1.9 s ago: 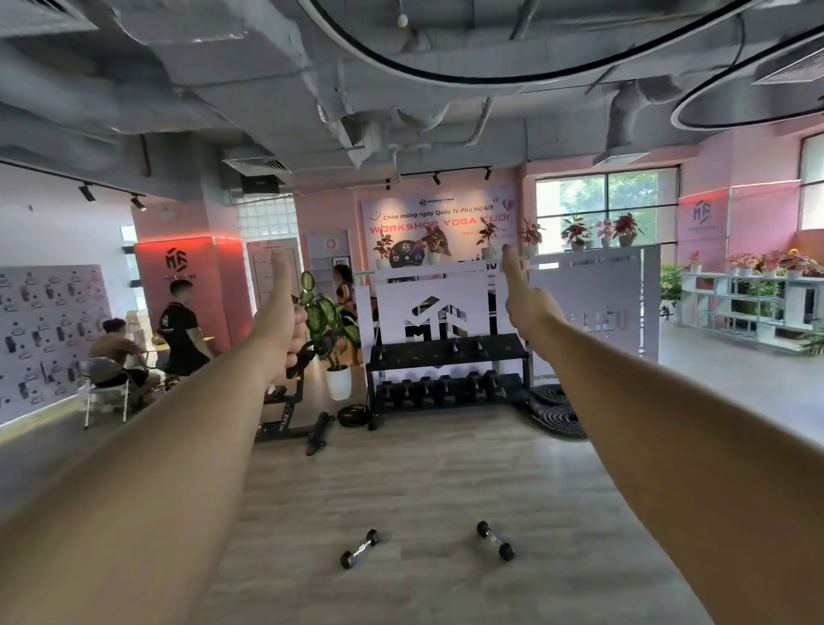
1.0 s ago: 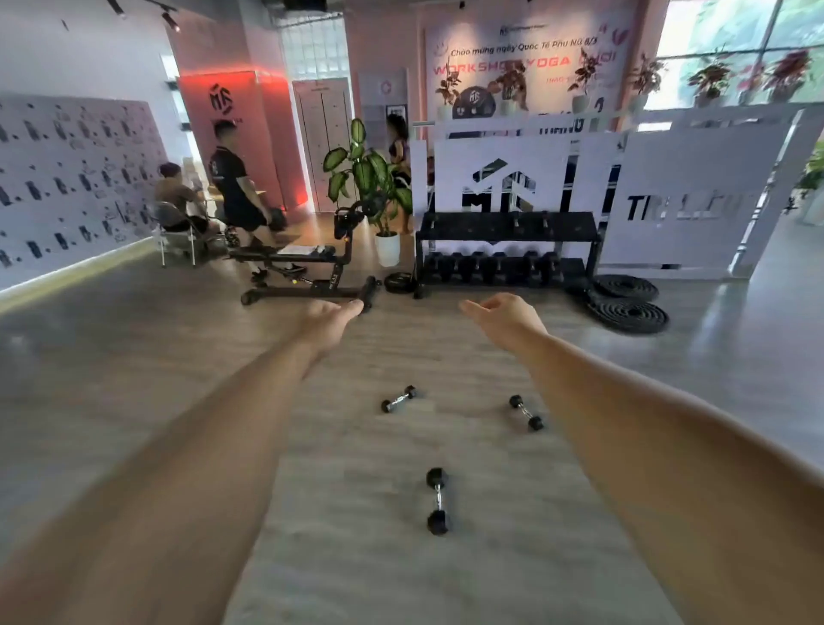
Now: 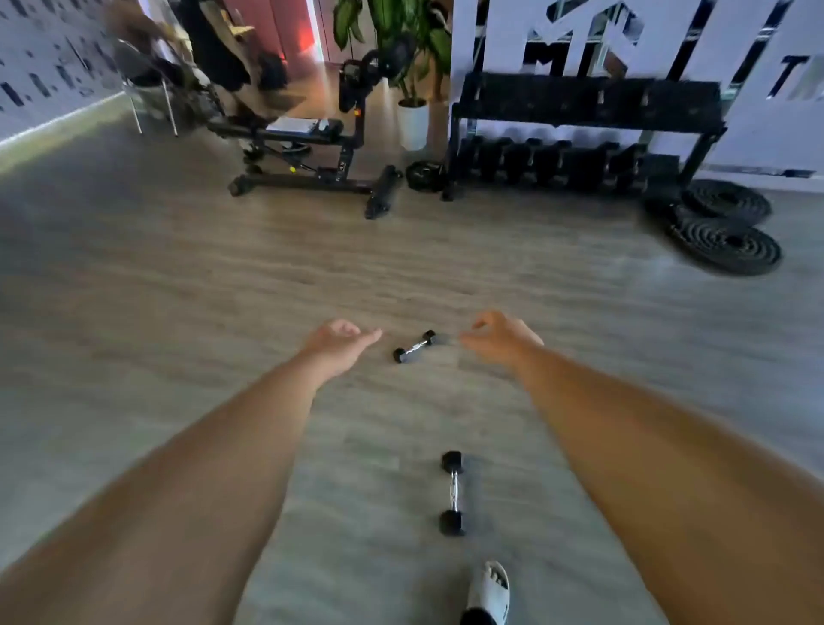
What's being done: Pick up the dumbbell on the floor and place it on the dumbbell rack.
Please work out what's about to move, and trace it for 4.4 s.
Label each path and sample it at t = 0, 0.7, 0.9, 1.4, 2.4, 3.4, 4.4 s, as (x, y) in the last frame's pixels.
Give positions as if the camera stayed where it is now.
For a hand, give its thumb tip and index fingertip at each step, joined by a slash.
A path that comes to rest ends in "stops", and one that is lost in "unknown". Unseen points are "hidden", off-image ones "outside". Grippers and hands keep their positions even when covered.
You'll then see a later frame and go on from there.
small black hex dumbbell: (415, 347) (415, 347) (415, 347) (415, 347) (413, 337) (455, 116) (485, 57)
left hand: (384, 327)/(364, 340) (387, 257)/(377, 271) (387, 245)/(378, 257) (389, 253)/(381, 267) (401, 334)/(395, 339) (448, 106)/(439, 106) (486, 44)/(487, 38)
right hand: (457, 336)/(470, 340) (430, 262)/(439, 268) (417, 246)/(431, 254) (415, 252)/(424, 256) (422, 328)/(426, 329) (466, 117)/(473, 125) (487, 74)/(488, 72)

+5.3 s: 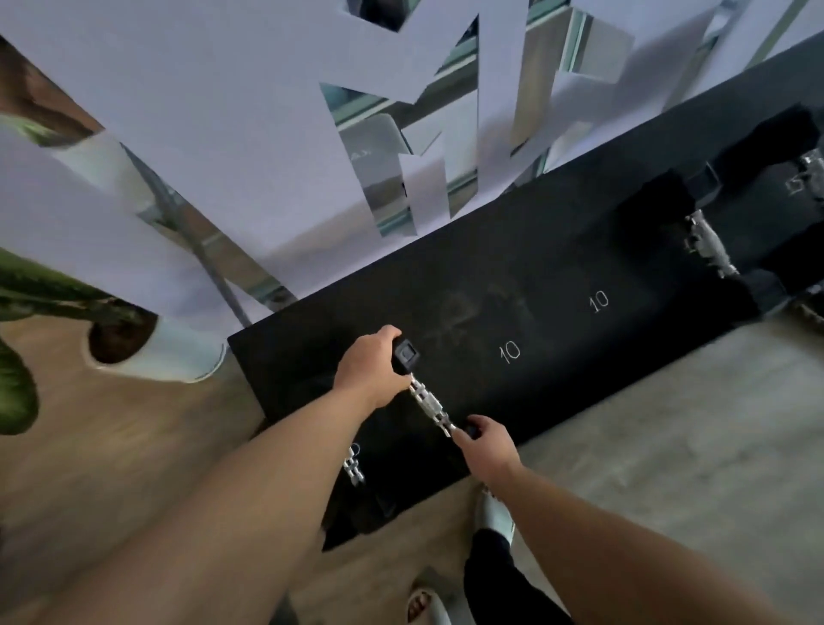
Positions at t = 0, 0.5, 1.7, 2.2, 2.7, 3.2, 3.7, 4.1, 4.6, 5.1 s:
medium black hex dumbbell: (352, 464) (352, 464) (340, 450) (346, 450) (347, 453) (467, 356) (601, 286) (625, 299) stops
left hand: (410, 377)/(398, 329) (407, 368)/(411, 328) (342, 411)/(339, 366) (335, 423)/(341, 369) (332, 424)/(339, 373) (462, 321)/(456, 265) (597, 252)/(587, 206) (623, 261)/(613, 218) (611, 263)/(609, 220) (646, 290)/(639, 280)
right hand: (453, 427)/(471, 414) (441, 427)/(470, 412) (398, 474)/(425, 468) (358, 472)/(396, 474) (363, 474)/(399, 474) (482, 380)/(509, 390) (613, 307)/(639, 320) (636, 326)/(668, 329) (635, 327)/(666, 330) (750, 378)/(755, 394)

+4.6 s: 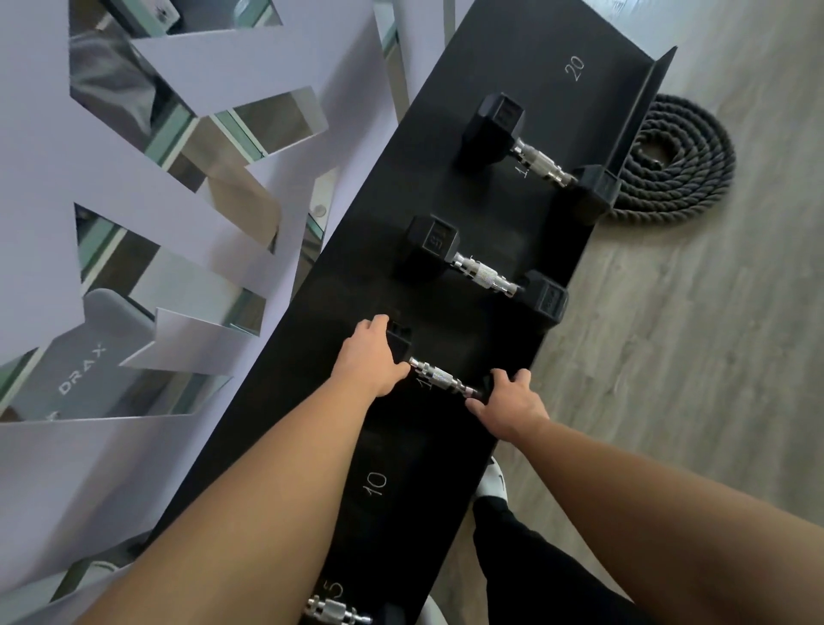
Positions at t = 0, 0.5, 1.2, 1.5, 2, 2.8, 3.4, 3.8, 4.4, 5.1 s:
left hand: (407, 363)/(383, 312) (429, 441)/(422, 420) outside outside outside outside outside outside outside outside
right hand: (466, 397)/(496, 371) (565, 448)/(581, 439) outside outside outside unknown

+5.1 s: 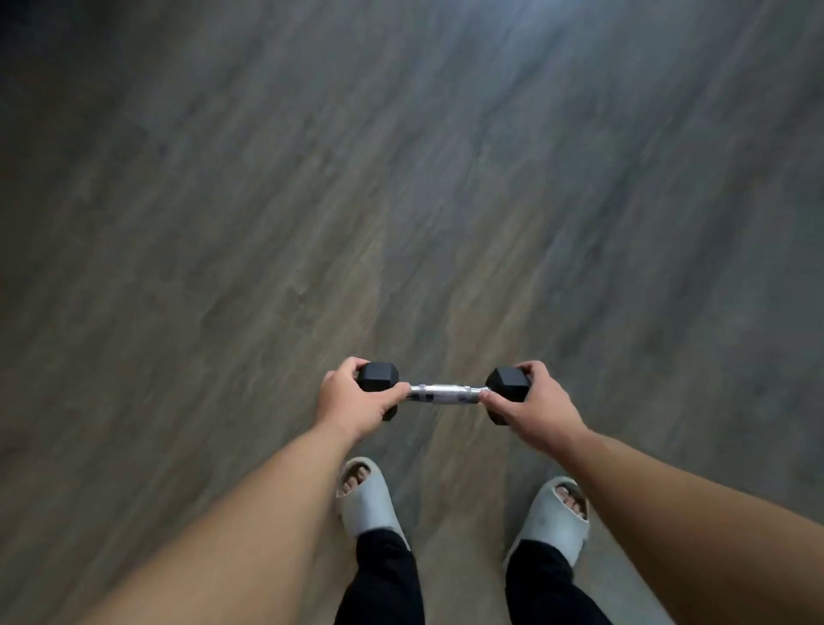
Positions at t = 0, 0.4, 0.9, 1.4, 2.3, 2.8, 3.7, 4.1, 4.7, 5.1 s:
small black hex dumbbell: (444, 393) outside hidden hidden hidden outside outside outside hidden hidden
left hand: (410, 384)/(378, 373) outside unknown
right hand: (480, 394)/(511, 378) outside/(15, 222) unknown

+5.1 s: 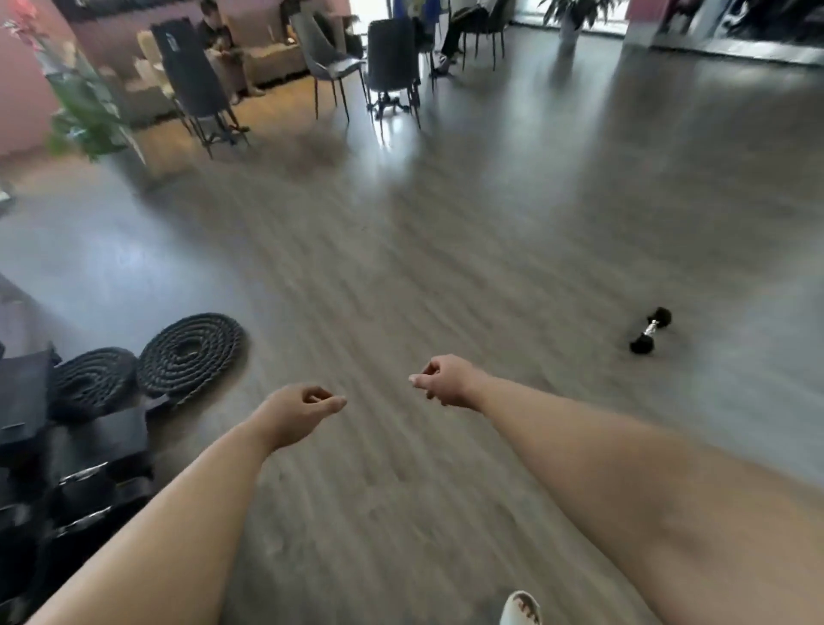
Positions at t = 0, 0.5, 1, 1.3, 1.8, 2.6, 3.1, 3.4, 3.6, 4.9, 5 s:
medium black hex dumbbell: (650, 330) (650, 330) (650, 330) (650, 330) (650, 330) (650, 330) (647, 328) (648, 324) (643, 303) (611, 372) (599, 403)
left hand: (350, 400)/(336, 414) (531, 297)/(516, 308) (630, 232)/(616, 242) (690, 220)/(675, 231) (721, 217)/(710, 229) (661, 261)/(652, 276) (641, 321)/(624, 341) (641, 325)/(629, 334) (636, 305)/(622, 314) (629, 384)/(620, 422) (615, 417)/(606, 463)
right hand: (408, 380)/(424, 388) (572, 289)/(582, 299) (677, 229)/(684, 240) (730, 224)/(737, 233) (759, 199)/(764, 205) (667, 249)/(668, 253) (645, 315)/(646, 314) (649, 310)/(648, 308) (646, 289)/(643, 288) (599, 336)/(561, 339) (580, 367)/(542, 368)

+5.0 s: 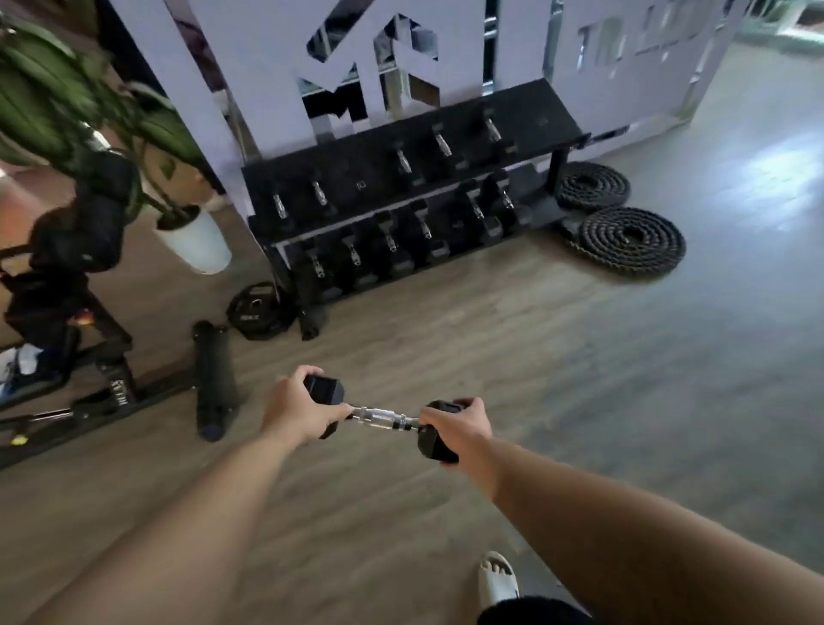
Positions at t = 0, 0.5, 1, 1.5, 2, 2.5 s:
medium black hex dumbbell: (382, 419) (274, 262) (296, 180) (313, 138) (347, 153) (359, 166)
left hand: (355, 405)/(326, 373) (253, 251)/(232, 232) (279, 167)/(269, 149) (304, 127)/(301, 111) (341, 141)/(348, 127) (352, 158)/(358, 147)
right hand: (417, 410)/(444, 401) (298, 261)/(325, 268) (315, 184)/(340, 198) (328, 143)/(351, 161) (353, 164)/(372, 184) (363, 180)/(377, 185)

